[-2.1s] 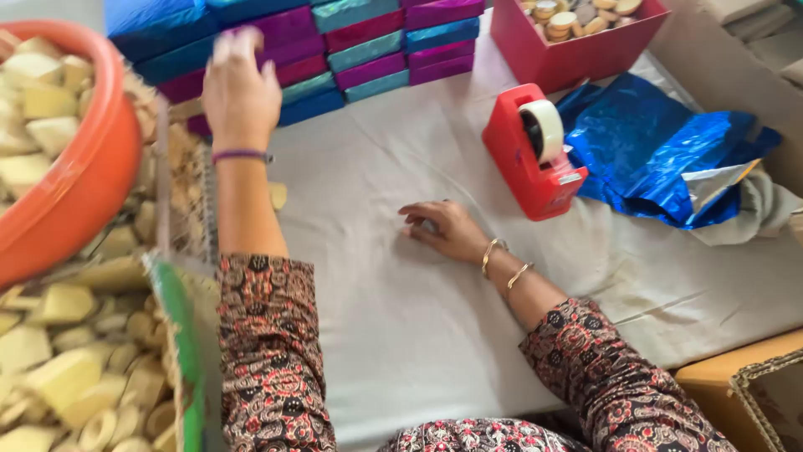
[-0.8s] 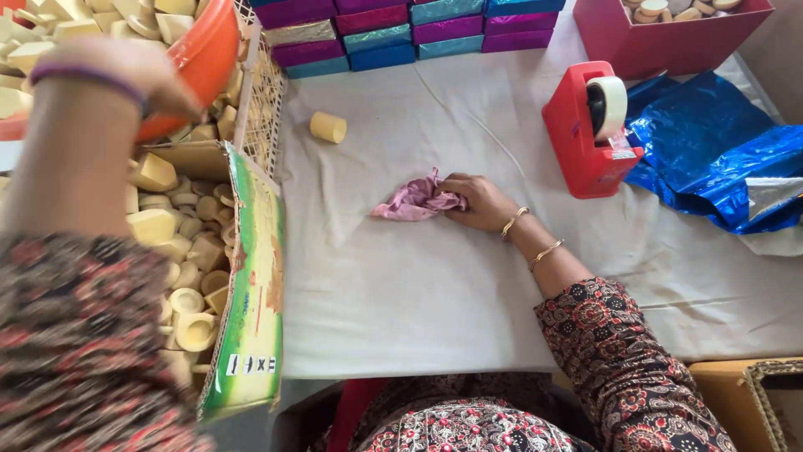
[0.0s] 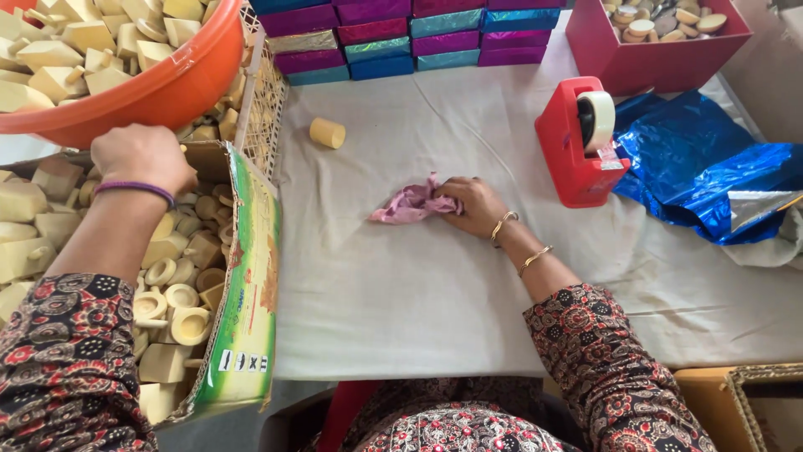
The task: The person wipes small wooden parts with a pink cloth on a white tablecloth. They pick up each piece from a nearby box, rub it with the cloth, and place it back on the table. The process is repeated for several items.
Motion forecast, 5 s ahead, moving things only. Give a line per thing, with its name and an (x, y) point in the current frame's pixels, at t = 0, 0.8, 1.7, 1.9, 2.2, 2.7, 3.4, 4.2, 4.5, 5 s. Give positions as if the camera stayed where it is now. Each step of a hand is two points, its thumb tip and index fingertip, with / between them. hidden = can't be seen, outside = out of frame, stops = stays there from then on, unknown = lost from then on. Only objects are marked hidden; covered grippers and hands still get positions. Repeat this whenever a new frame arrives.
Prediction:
pink cloth: (414, 203) (464, 167) (458, 165) (459, 167) (460, 166) (458, 164) (461, 169) (472, 163) stops
faceted wooden dreidel: hidden (408, 191) (391, 183) stops
faceted wooden dreidel: hidden (461, 200) (462, 217) stops
left hand: (190, 176)/(160, 157) (399, 153)/(391, 137) (215, 217)/(214, 197) (222, 218)/(224, 203) (216, 219)/(219, 211) (226, 225)/(221, 215) (211, 215)/(211, 202) (421, 226)/(438, 220) (402, 185)/(423, 165) (193, 198)/(189, 193)
right hand: (443, 213)/(438, 196) (469, 185)/(472, 162) (466, 185)/(468, 166) (466, 190)/(468, 167) (469, 190)/(469, 168) (463, 191)/(465, 170) (461, 192)/(465, 170) (481, 173)/(485, 157) stops

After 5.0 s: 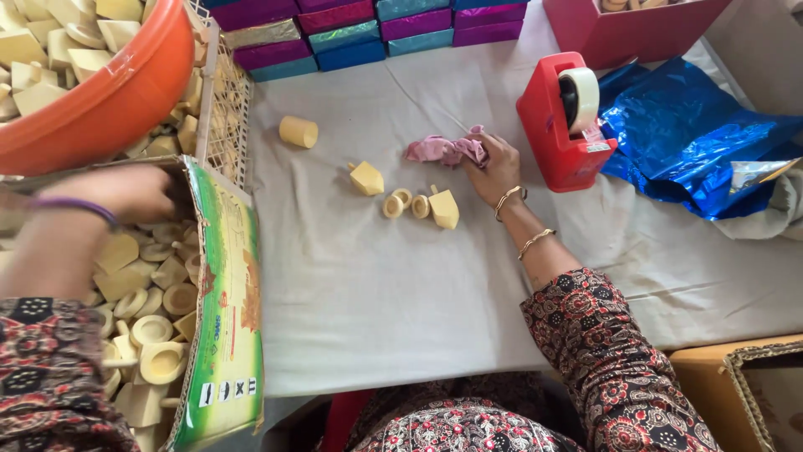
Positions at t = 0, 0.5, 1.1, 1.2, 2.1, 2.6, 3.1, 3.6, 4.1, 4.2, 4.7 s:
pink cloth: (447, 149) (442, 150) (439, 154) (441, 155) (458, 131) (458, 131) (458, 131) (458, 131) (458, 131) (434, 153) (425, 154)
small round wooden top: hidden hidden hidden (387, 215) hidden hidden hidden hidden hidden hidden (357, 202)
left hand: (162, 209)/(158, 203) (186, 213)/(185, 206) (391, 206)/(392, 206) (398, 201)/(408, 193) (427, 152)/(422, 127) (431, 156)/(428, 134) (456, 154)/(466, 134) (458, 157)/(462, 142) (445, 143)/(442, 141) (429, 136)/(426, 138) (336, 125)/(340, 117)
right hand: (463, 155)/(466, 139) (461, 160)/(463, 141) (450, 169)/(458, 148) (447, 167)/(457, 142) (441, 161)/(453, 144) (460, 157)/(459, 148) (470, 144)/(464, 143) (469, 146)/(462, 148) (460, 156)/(455, 148) (461, 161)/(458, 138) (461, 169)/(464, 142)

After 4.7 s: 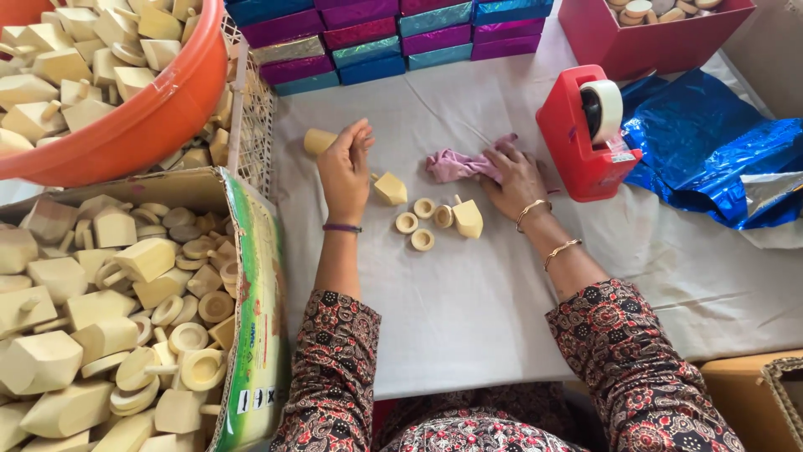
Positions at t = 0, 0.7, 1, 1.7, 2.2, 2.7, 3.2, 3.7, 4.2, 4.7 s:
pink cloth: (464, 164) (459, 153) (445, 168) (454, 160) (460, 186) (462, 168) (474, 189) (466, 159) (483, 163) (474, 147)
faceted wooden dreidel: (390, 188) (423, 167) (428, 167) (440, 168) (448, 164) (453, 164) (459, 164) (452, 158) (477, 173) (469, 151)
left hand: (363, 134)/(367, 126) (429, 161)/(420, 150) (448, 170)/(457, 156) (427, 146)/(440, 160) (452, 153)/(446, 144) (444, 150)/(461, 173) (429, 150)/(450, 147) (435, 139)/(450, 153) (470, 155)/(484, 169) (469, 151)/(475, 134)
right hand: (483, 180)/(486, 153) (487, 158)/(481, 149) (453, 194)/(441, 171) (453, 191)/(446, 153) (456, 178)/(460, 145) (465, 179)/(461, 156) (457, 173)/(471, 146) (458, 187)/(464, 142) (478, 167)/(481, 155) (481, 157)/(489, 116)

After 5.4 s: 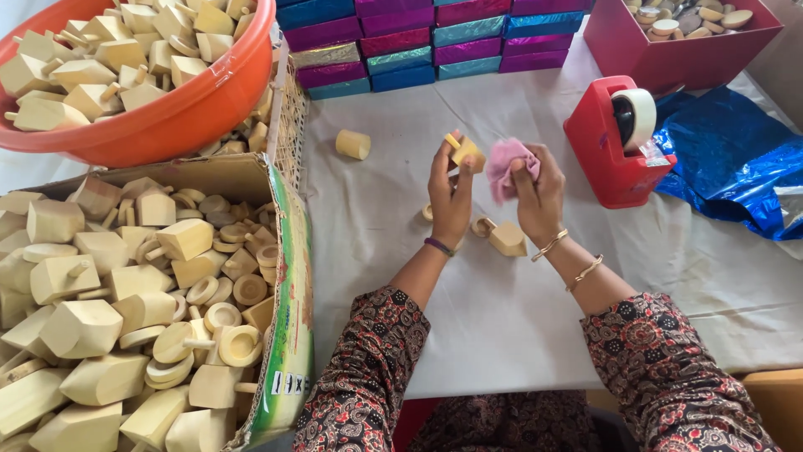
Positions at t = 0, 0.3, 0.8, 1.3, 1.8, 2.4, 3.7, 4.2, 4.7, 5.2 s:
pink cloth: (508, 166) (511, 169) (497, 169) (526, 181) (502, 164) (530, 179) (489, 187) (519, 182) (509, 175) (518, 166)
faceted wooden dreidel: (467, 154) (496, 166) (467, 154) (508, 174) (478, 167) (509, 181) hidden (509, 189) (492, 178) (502, 178)
left hand: (469, 160)/(456, 133) (501, 177)/(494, 149) (465, 156)/(456, 138) (513, 190)/(504, 165) (487, 169)/(489, 156) (521, 183)/(512, 163) (480, 172)/(488, 181) (520, 192)/(508, 179) (506, 171)/(499, 168) (503, 172)/(497, 155)
right hand: (515, 157)/(512, 155) (514, 163)/(507, 154) (505, 176)/(507, 174) (535, 154)/(509, 160) (503, 178)/(510, 147) (535, 150)/(524, 162) (486, 185)/(492, 167) (522, 161)/(504, 176) (514, 160)/(517, 173) (513, 159)/(507, 150)

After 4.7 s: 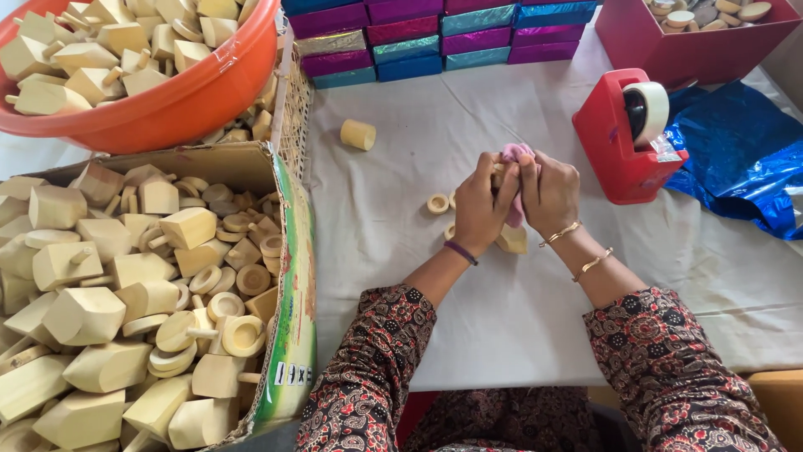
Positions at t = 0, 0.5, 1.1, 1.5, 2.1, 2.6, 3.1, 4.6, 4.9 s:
pink cloth: (516, 169) (525, 160) (524, 157) (522, 159) (514, 163) (503, 161) (495, 176) (513, 165) (508, 165)
faceted wooden dreidel: (498, 172) (509, 173) (506, 168) (502, 170) (498, 176) (488, 176) (479, 179) (504, 177) (501, 179)
left hand: (513, 165)/(505, 162) (510, 166)/(504, 148) (406, 163)/(407, 154) (401, 154)/(397, 141) (399, 138)/(394, 155) (309, 143)/(305, 129) (490, 187)/(480, 157) (444, 159)/(446, 169) (339, 156)/(325, 131)
right hand: (521, 154)/(523, 167) (520, 153)/(514, 144) (511, 151)/(512, 149) (508, 153)/(513, 152) (500, 159)/(507, 154) (488, 162)/(496, 155) (492, 154)/(474, 166) (520, 148)/(516, 152) (514, 151)/(512, 153)

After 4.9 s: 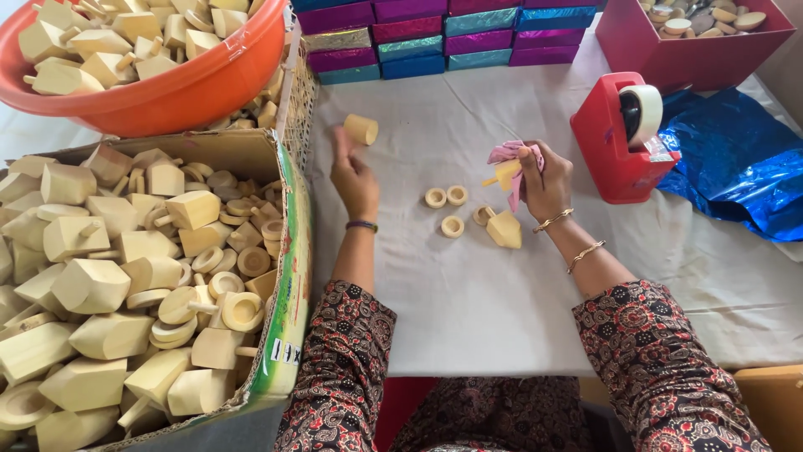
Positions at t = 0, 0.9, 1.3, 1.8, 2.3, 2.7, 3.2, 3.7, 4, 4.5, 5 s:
pink cloth: (514, 161) (492, 172) (524, 150) (505, 169) (504, 169) (522, 163) (491, 164) (514, 155) (515, 153) (474, 156) (481, 153)
faceted wooden dreidel: (507, 175) (499, 178) (495, 180) (489, 177) (484, 173) (503, 190) (493, 186) (465, 157) (434, 139) hidden hidden
left hand: (347, 148)/(334, 123) (484, 177)/(494, 180) (502, 181)/(494, 175) (493, 182)/(503, 168) (496, 196)/(479, 146) (502, 210)/(502, 172) (499, 205)/(497, 167) (472, 178)/(460, 142) (436, 142)/(437, 126) (453, 141)/(463, 146) (463, 141)/(469, 146)
right hand: (520, 146)/(518, 149) (479, 186)/(488, 159) (521, 141)/(522, 155) (504, 171)/(503, 146) (496, 170)/(501, 153) (513, 151)/(506, 172) (496, 175)/(495, 150) (526, 138)/(528, 144) (511, 160)/(519, 139) (479, 170)/(480, 129) (485, 148)/(479, 132)

